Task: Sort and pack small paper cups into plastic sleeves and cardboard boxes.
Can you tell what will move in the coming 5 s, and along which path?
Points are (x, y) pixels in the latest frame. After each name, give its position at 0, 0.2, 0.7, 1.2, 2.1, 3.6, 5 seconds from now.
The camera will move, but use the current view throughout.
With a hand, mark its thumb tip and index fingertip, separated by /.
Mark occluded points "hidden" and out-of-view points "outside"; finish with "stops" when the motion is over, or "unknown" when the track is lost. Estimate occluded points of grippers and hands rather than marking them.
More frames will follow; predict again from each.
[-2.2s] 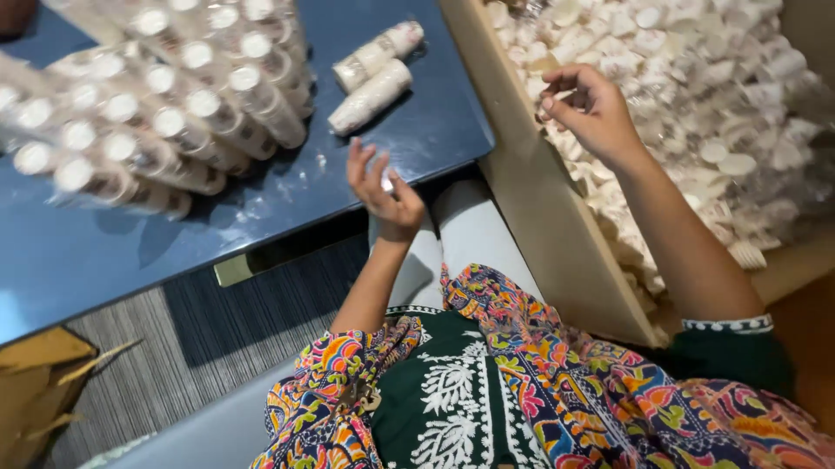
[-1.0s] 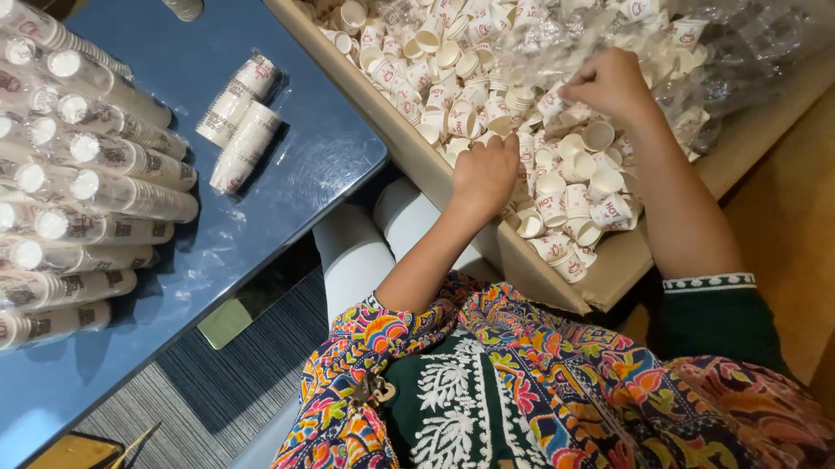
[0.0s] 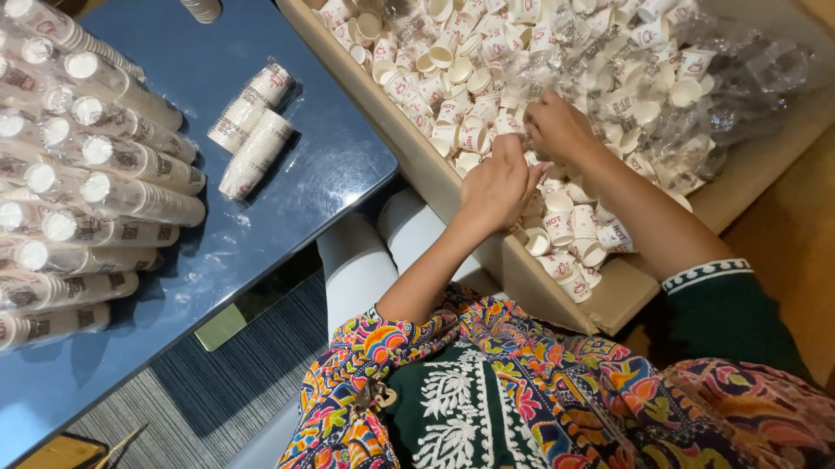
stack of nested paper cups: (528, 156) (529, 155) (519, 124) (514, 130) (502, 128) (506, 117) (503, 115)
small printed paper cup: hidden hidden hidden (560, 104) (545, 77) hidden hidden
left hand: (546, 165)/(517, 145) (541, 164)/(521, 144) (523, 126)/(511, 114) (519, 131)/(507, 115) (482, 119)/(497, 109) (494, 121)/(495, 105) (495, 115)/(492, 102)
right hand: (531, 130)/(530, 121) (533, 131)/(531, 122) (560, 122)/(562, 106) (579, 98)/(586, 89) (544, 91)/(539, 86) (533, 91)/(529, 90) (537, 96)/(527, 81)

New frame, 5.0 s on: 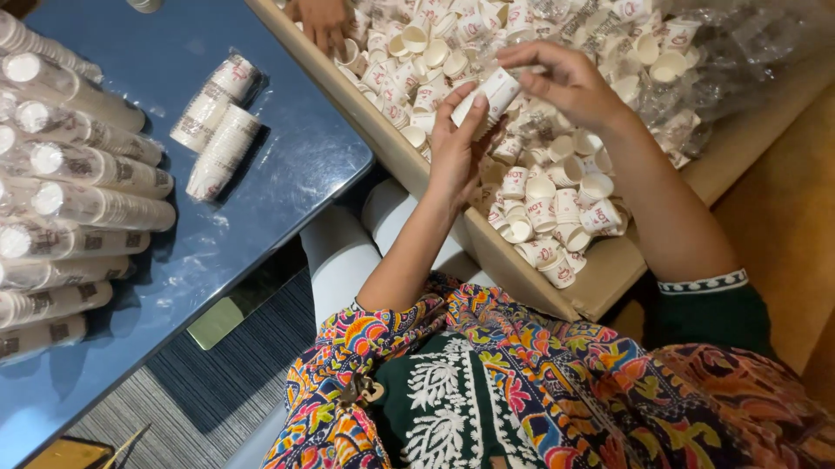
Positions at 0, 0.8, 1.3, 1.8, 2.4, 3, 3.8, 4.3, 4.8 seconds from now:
stack of nested paper cups: (487, 100) (503, 91) (495, 91) (494, 97) (499, 91) (485, 89) (489, 100) (475, 86) (494, 82)
small printed paper cup: hidden (545, 101) (539, 89) (516, 68) hidden hidden hidden hidden hidden
left hand: (477, 101)/(475, 86) (494, 92)/(490, 75) (488, 91)/(485, 76) (492, 96)/(485, 84) (490, 100)/(481, 85) (488, 96)/(480, 79) (492, 100)/(479, 87) (479, 87)/(470, 74) (500, 85)/(496, 79)
right hand: (521, 78)/(510, 62) (542, 105)/(538, 89) (544, 78)/(547, 65) (528, 70)/(530, 71) (534, 67)/(523, 70) (519, 103)/(527, 97) (514, 76)/(504, 62) (501, 83)/(499, 76) (511, 70)/(497, 42)

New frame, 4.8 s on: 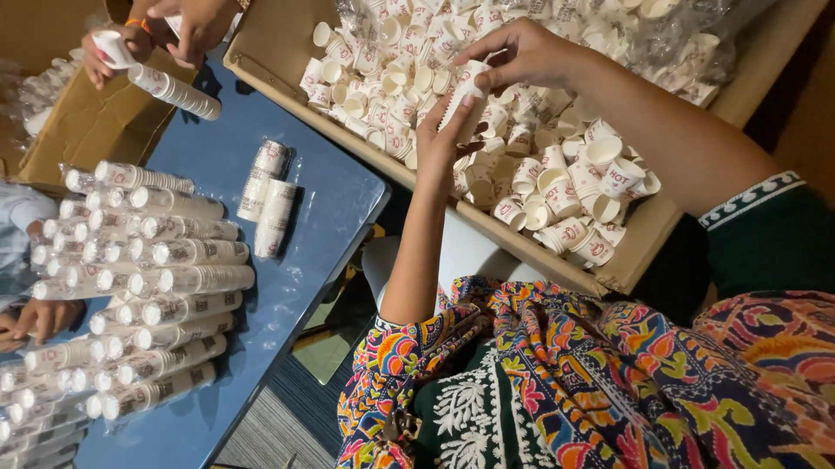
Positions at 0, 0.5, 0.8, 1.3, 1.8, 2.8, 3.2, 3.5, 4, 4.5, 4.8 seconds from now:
stack of nested paper cups: (463, 98) (470, 96) (468, 101) (468, 102) (464, 94) (518, 109) (514, 108) (517, 107) (507, 98) stops
small printed paper cup: hidden (495, 110) (491, 47) (470, 63) hidden hidden hidden hidden hidden hidden hidden
small printed paper cup: hidden hidden hidden hidden hidden (545, 73) (548, 72) (544, 55) (531, 53) (526, 57) hidden
left hand: (466, 100)/(467, 94) (475, 102)/(469, 92) (471, 106)/(466, 95) (469, 108)/(470, 98) (454, 95)/(466, 94) (522, 116)/(506, 119) (521, 112)/(502, 115) (522, 107)/(504, 115) (511, 92)/(499, 112) (509, 88)/(499, 106) (506, 86)/(495, 87)
right hand: (473, 82)/(455, 63) (505, 121)/(502, 119) (488, 78)/(487, 35) (462, 58)/(466, 76) (470, 93)/(457, 54) (556, 68)/(558, 52) (556, 62)/(561, 47) (549, 46)/(556, 40) (532, 44)/(544, 37) (531, 40)/(523, 30) (520, 54)/(508, 43)

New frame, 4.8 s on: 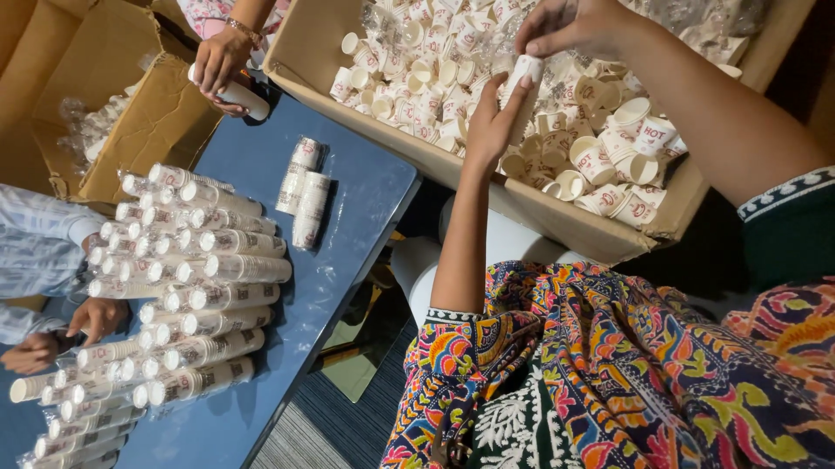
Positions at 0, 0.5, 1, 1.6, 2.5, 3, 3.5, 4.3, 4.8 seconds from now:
stack of nested paper cups: (522, 89) (523, 93) (519, 90) (512, 92) (522, 91) (523, 86) (517, 90) (501, 85) (504, 88)
left hand: (521, 80)/(511, 84) (527, 83)/(520, 97) (523, 86)/(516, 96) (514, 95)/(507, 109) (525, 86)/(512, 88) (522, 86)/(512, 84) (519, 88)/(509, 86) (502, 84)/(495, 81) (504, 85)/(496, 82)
right hand: (533, 49)/(520, 40) (603, 104)/(585, 79) (564, 96)/(552, 83) (527, 58)/(521, 58) (535, 86)/(521, 68) (522, 24)/(534, 10) (514, 23)/(527, 23) (519, 110)/(523, 105) (525, 112)/(524, 90)

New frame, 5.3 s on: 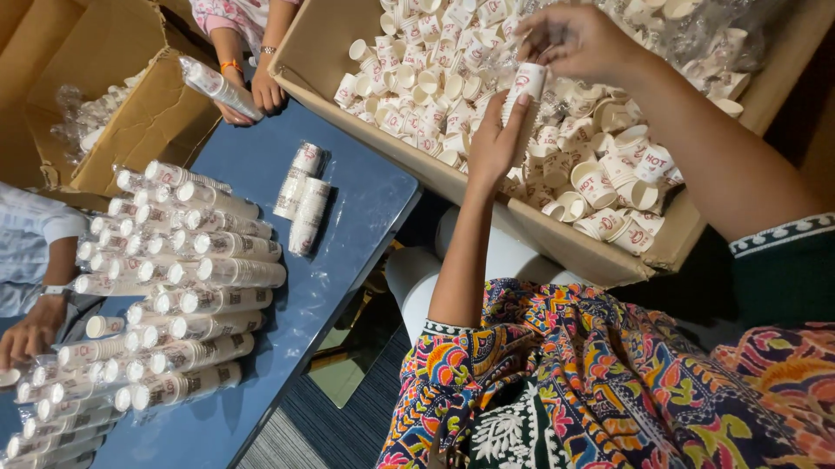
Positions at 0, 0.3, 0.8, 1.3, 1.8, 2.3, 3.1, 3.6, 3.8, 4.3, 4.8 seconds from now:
left hand: (522, 96)/(514, 92) (516, 92)/(510, 89) (522, 99)/(512, 93) (519, 98)/(512, 94) (512, 96)/(503, 83) (511, 93)/(506, 81) (510, 96)/(506, 82) (511, 98)/(507, 82) (514, 100)/(510, 86) (510, 109)/(505, 93) (505, 110)/(496, 89)
right hand: (543, 67)/(523, 42) (529, 132)/(533, 125) (541, 95)/(530, 84) (535, 34)/(533, 31) (534, 33)/(520, 53) (566, 180)/(531, 172) (535, 33)/(530, 47) (516, 152)/(515, 141) (518, 99)/(521, 92) (533, 60)/(534, 62) (583, 74)/(592, 32)

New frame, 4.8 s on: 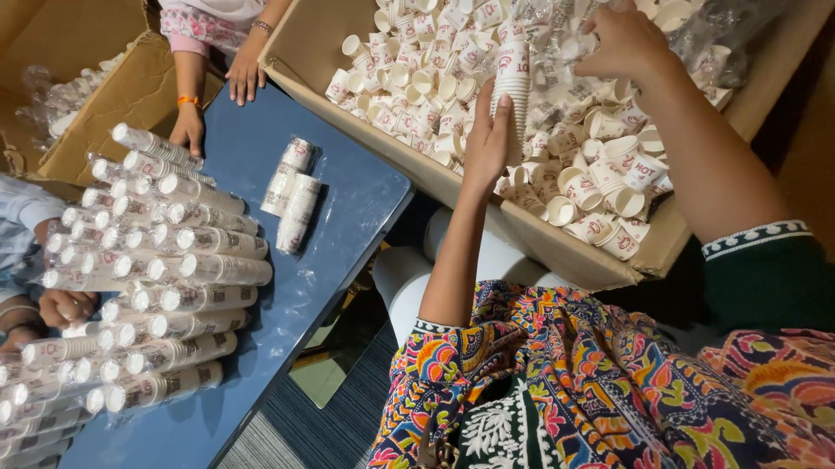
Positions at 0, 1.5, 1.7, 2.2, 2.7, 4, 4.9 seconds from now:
stack of nested paper cups: (511, 89) hidden hidden (320, 197) (320, 197) (334, 189) (323, 218)
clear plastic sleeve: hidden (326, 215) (340, 248) (285, 236) (283, 225) (290, 167) (317, 223)
left hand: (504, 97)/(495, 76) (300, 228)/(298, 197) (335, 219)/(334, 197) (281, 243)/(306, 208) (301, 218)/(300, 206) (311, 202)/(318, 199) (338, 209)/(346, 207)
right hand: (581, 65)/(590, 23) (301, 202)/(269, 181) (292, 209)/(258, 189) (307, 173)/(299, 178) (309, 164)/(307, 170) (339, 165)/(342, 171) (340, 179)/(338, 180)

